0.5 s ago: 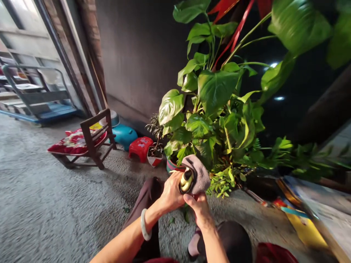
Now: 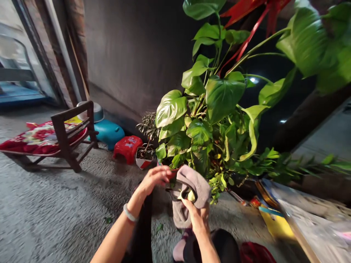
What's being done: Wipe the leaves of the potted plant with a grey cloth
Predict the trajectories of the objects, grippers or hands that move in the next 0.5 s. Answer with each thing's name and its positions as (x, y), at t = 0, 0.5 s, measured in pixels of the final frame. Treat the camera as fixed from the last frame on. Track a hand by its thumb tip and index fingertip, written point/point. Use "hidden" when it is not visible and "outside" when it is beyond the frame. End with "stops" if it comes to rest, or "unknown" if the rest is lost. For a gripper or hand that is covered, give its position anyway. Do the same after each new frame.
grey and yellow cloth: (190, 194) (177, 187)
left hand: (169, 175)/(172, 170) (171, 152)/(167, 157)
right hand: (184, 196)/(188, 193) (176, 186)/(181, 180)

